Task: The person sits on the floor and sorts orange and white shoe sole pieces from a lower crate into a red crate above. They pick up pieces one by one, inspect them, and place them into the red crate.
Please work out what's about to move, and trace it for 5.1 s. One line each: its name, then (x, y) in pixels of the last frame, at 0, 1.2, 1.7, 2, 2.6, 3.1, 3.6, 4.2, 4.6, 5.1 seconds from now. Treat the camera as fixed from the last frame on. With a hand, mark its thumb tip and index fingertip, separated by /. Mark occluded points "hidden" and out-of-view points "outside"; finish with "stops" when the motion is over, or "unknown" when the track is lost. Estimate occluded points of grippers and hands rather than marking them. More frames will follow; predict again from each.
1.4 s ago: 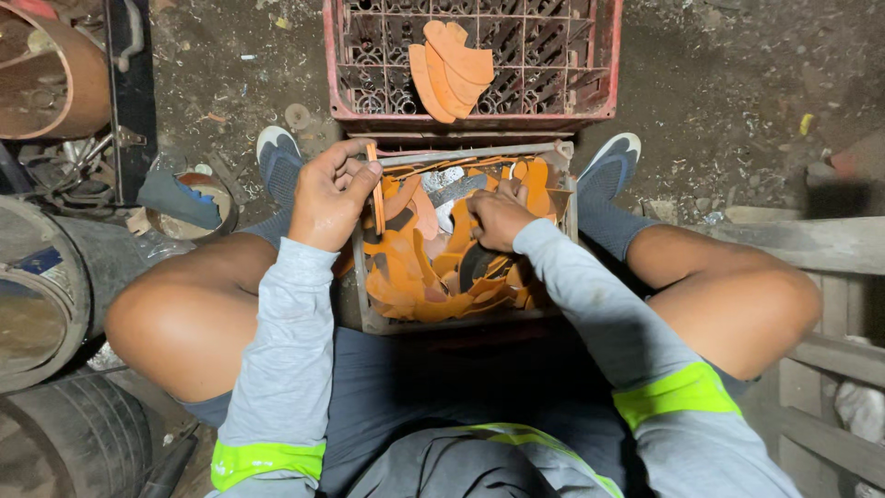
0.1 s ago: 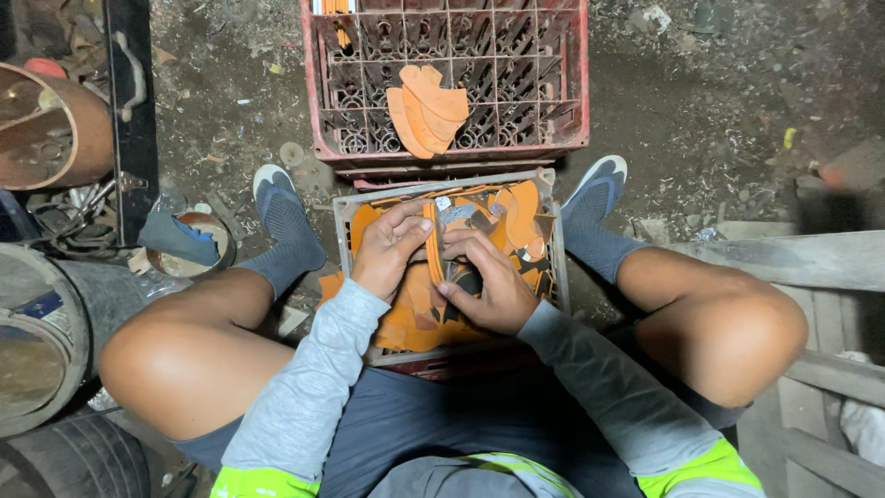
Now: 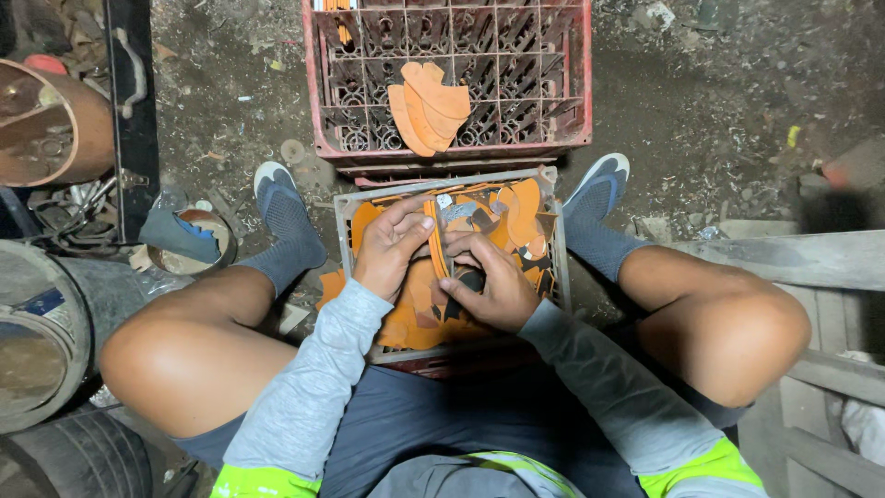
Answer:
stack of orange and dark grey curved sole pieces: (436, 241) (389, 241) (392, 243) (390, 242) (387, 241) (386, 241) (413, 250) (425, 246) (424, 251) (431, 239)
dark brown curved sole piece: hidden hidden hidden hidden hidden (468, 214) (448, 231) (436, 244) hidden hidden
left hand: (427, 223)/(433, 201) (386, 222)/(391, 198) (392, 227)/(397, 204) (393, 227)/(397, 203) (391, 225)/(393, 200) (389, 224)/(391, 199) (413, 233)/(417, 209) (419, 232)/(424, 205) (417, 225)/(419, 205) (409, 225)/(414, 208)
right hand: (444, 281)/(447, 252) (470, 233)/(470, 209) (475, 242)/(471, 227) (464, 243)/(475, 223) (446, 211)/(462, 201) (456, 214)/(467, 210) (459, 248)/(445, 209) (434, 276)/(442, 242) (444, 285)/(435, 241) (450, 276)/(443, 240)

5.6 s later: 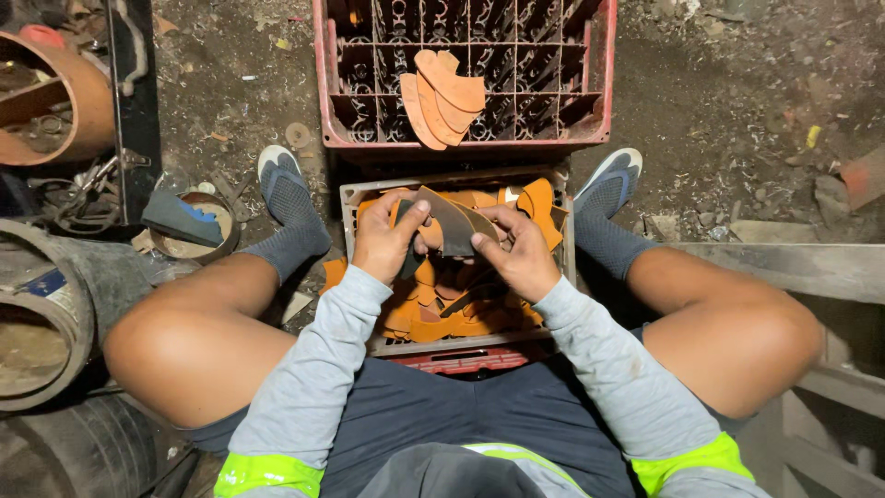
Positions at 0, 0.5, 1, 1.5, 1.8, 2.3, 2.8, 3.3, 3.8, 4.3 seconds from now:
stack of orange and dark grey curved sole pieces: (445, 219) (451, 215) (446, 206) (448, 212) (450, 216) (409, 216) (416, 226) (416, 228) (417, 235) (419, 240)
dark brown curved sole piece: hidden (466, 217) (485, 195) (491, 218) hidden hidden hidden hidden hidden hidden
dark grey curved sole piece: hidden hidden hidden hidden hidden hidden hidden (465, 225) (465, 225) (485, 205)
black and orange curved sole piece: (407, 241) (416, 249) (401, 239) (398, 242) (422, 251) (384, 236) (389, 242) (390, 237) (392, 236) (399, 229)
left hand: (425, 205)/(426, 202) (428, 209)/(440, 212) (417, 199)/(422, 201) (415, 203)/(419, 198) (438, 210)/(445, 205) (389, 184)/(392, 178) (404, 191)/(408, 185) (406, 193)/(410, 187) (412, 199)/(414, 188) (426, 215)/(430, 201)
right hand: (473, 238)/(468, 217) (480, 230)/(483, 214) (499, 210)/(493, 203) (502, 208)/(493, 199) (471, 235)/(461, 212) (498, 215)/(499, 195) (480, 230)/(502, 218) (482, 229)/(484, 225) (467, 232)/(487, 220) (501, 207)/(506, 185)

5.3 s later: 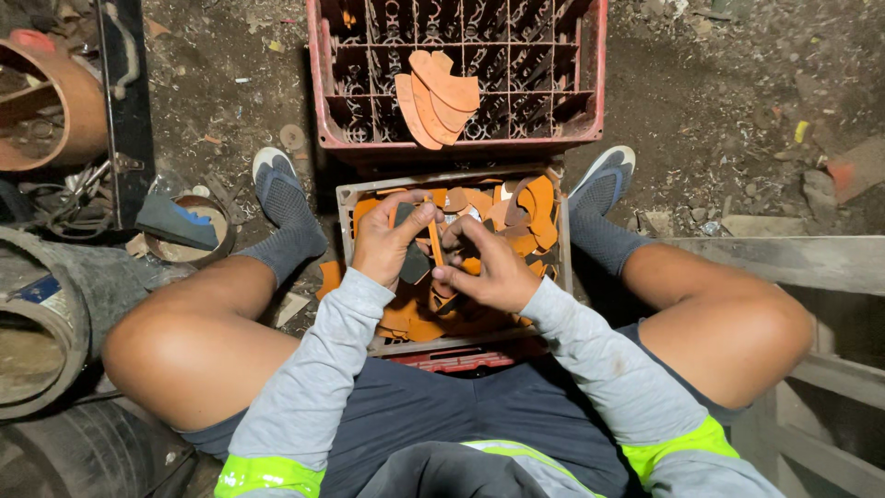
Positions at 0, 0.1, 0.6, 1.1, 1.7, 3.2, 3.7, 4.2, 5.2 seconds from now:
stack of orange and dark grey curved sole pieces: (434, 239) (433, 236) (460, 232) (461, 201) (434, 69) (437, 145) (436, 145) (438, 144) (419, 89)
black and orange curved sole piece: (411, 246) (410, 245) (407, 244) (425, 252) (442, 245) hidden hidden hidden hidden
left hand: (430, 209)/(429, 197) (427, 206)/(428, 193) (401, 197)/(429, 204) (429, 216)/(432, 208) (461, 243)/(457, 231) (413, 121)/(429, 79) (427, 127)/(435, 88) (432, 133)/(432, 79) (408, 117)/(405, 104)
right hand: (437, 273)/(451, 245) (440, 272)/(452, 244) (469, 254)/(482, 232) (475, 227)/(471, 207) (444, 103)/(456, 75) (457, 203)/(460, 158) (454, 207)/(459, 166) (455, 201)/(464, 172) (464, 168)/(472, 118)

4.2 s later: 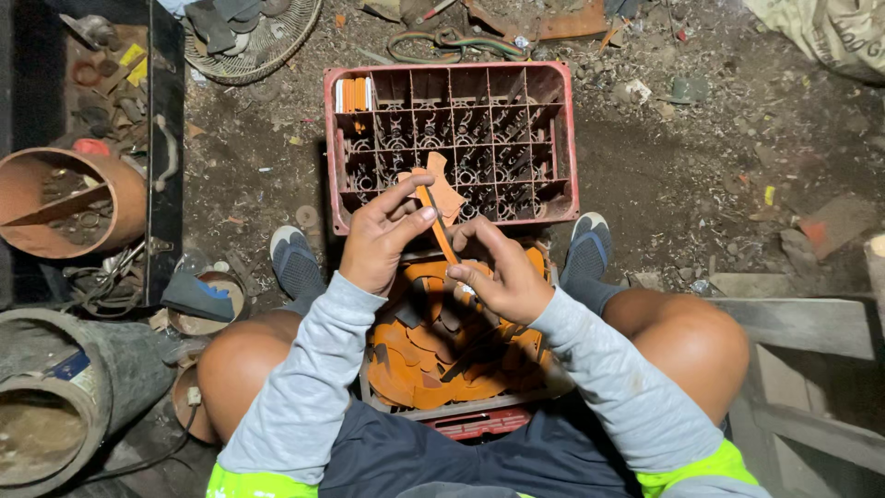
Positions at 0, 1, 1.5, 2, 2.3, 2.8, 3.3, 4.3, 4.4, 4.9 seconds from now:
stack of orange and dark grey curved sole pieces: (438, 225) (423, 184) (358, 107) (453, 178) (464, 204) (477, 189) (482, 202) (477, 194) (476, 211) (445, 163)
left hand: (433, 217)/(433, 177) (415, 205)/(412, 195) (347, 125)/(343, 118) (429, 185)/(435, 175) (444, 206)/(449, 191) (448, 224)/(447, 220) (466, 248)/(460, 227) (445, 227)/(450, 217) (442, 225)/(455, 222) (443, 186)/(435, 183)
right hand: (453, 270)/(460, 246) (459, 244)/(463, 206) (527, 238)/(523, 202) (481, 193)/(493, 152) (485, 196)/(482, 196) (501, 178)/(491, 150) (507, 167)/(481, 160) (499, 186)/(492, 165) (500, 195)/(495, 183) (450, 221)/(467, 195)

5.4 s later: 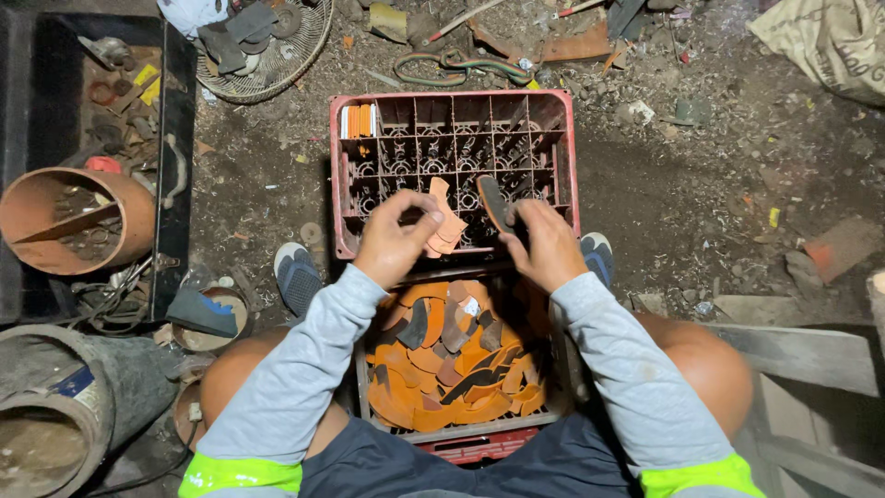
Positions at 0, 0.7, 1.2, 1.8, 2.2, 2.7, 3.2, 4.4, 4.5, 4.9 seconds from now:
stack of orange and dark grey curved sole pieces: (494, 205) (507, 215) (506, 213) (506, 213) (504, 211) (504, 211) (505, 211) (533, 190) stops
left hand: (439, 215)/(436, 209) (407, 198)/(405, 191) (475, 279)/(468, 270) (469, 276)/(460, 265) (468, 276)/(458, 266) (469, 278)/(461, 265) (470, 278)/(461, 267) (440, 317)/(445, 303) (437, 339)/(435, 325) (429, 363)/(437, 352)
right hand: (503, 236)/(514, 216) (518, 244)/(527, 220) (518, 242)/(527, 220) (509, 242)/(525, 211) (509, 240)/(520, 215) (509, 239)/(520, 213) (509, 239)/(520, 215) (703, 196)/(677, 227) (671, 205)/(659, 222) (537, 295)/(540, 268)

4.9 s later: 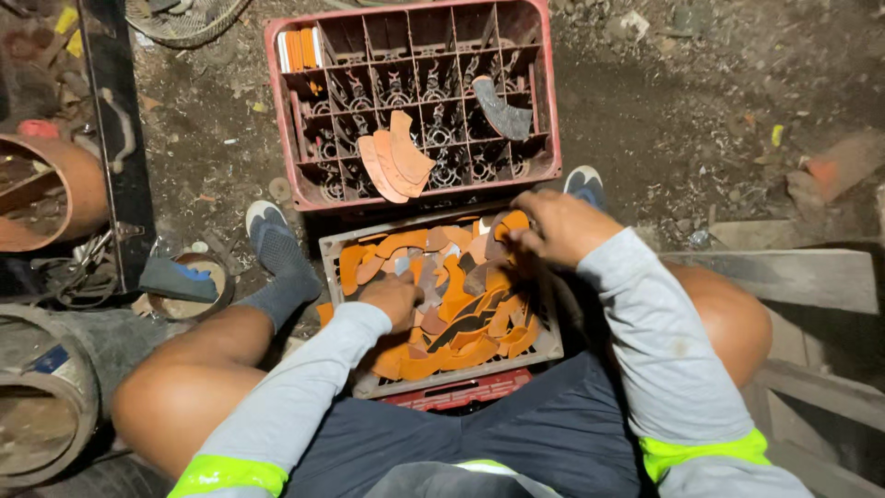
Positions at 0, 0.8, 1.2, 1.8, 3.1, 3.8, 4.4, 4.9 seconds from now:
bright orange curved sole piece: (513, 225) (527, 234) (526, 234) (533, 191) (423, 240) (424, 234) (444, 232) (414, 241)
left hand: (410, 312)/(419, 301) (459, 284)/(457, 269) (454, 251)/(451, 245) (451, 310)/(445, 294) (409, 226)/(412, 199) (402, 222)/(405, 202) (402, 221)/(422, 211) (393, 217)/(406, 200)
right hand: (516, 234)/(520, 205) (514, 256)/(517, 235) (486, 263)/(484, 241) (530, 192)/(531, 183) (443, 274)/(439, 238) (447, 262)/(447, 241) (460, 235)/(470, 223) (442, 269)/(443, 246)

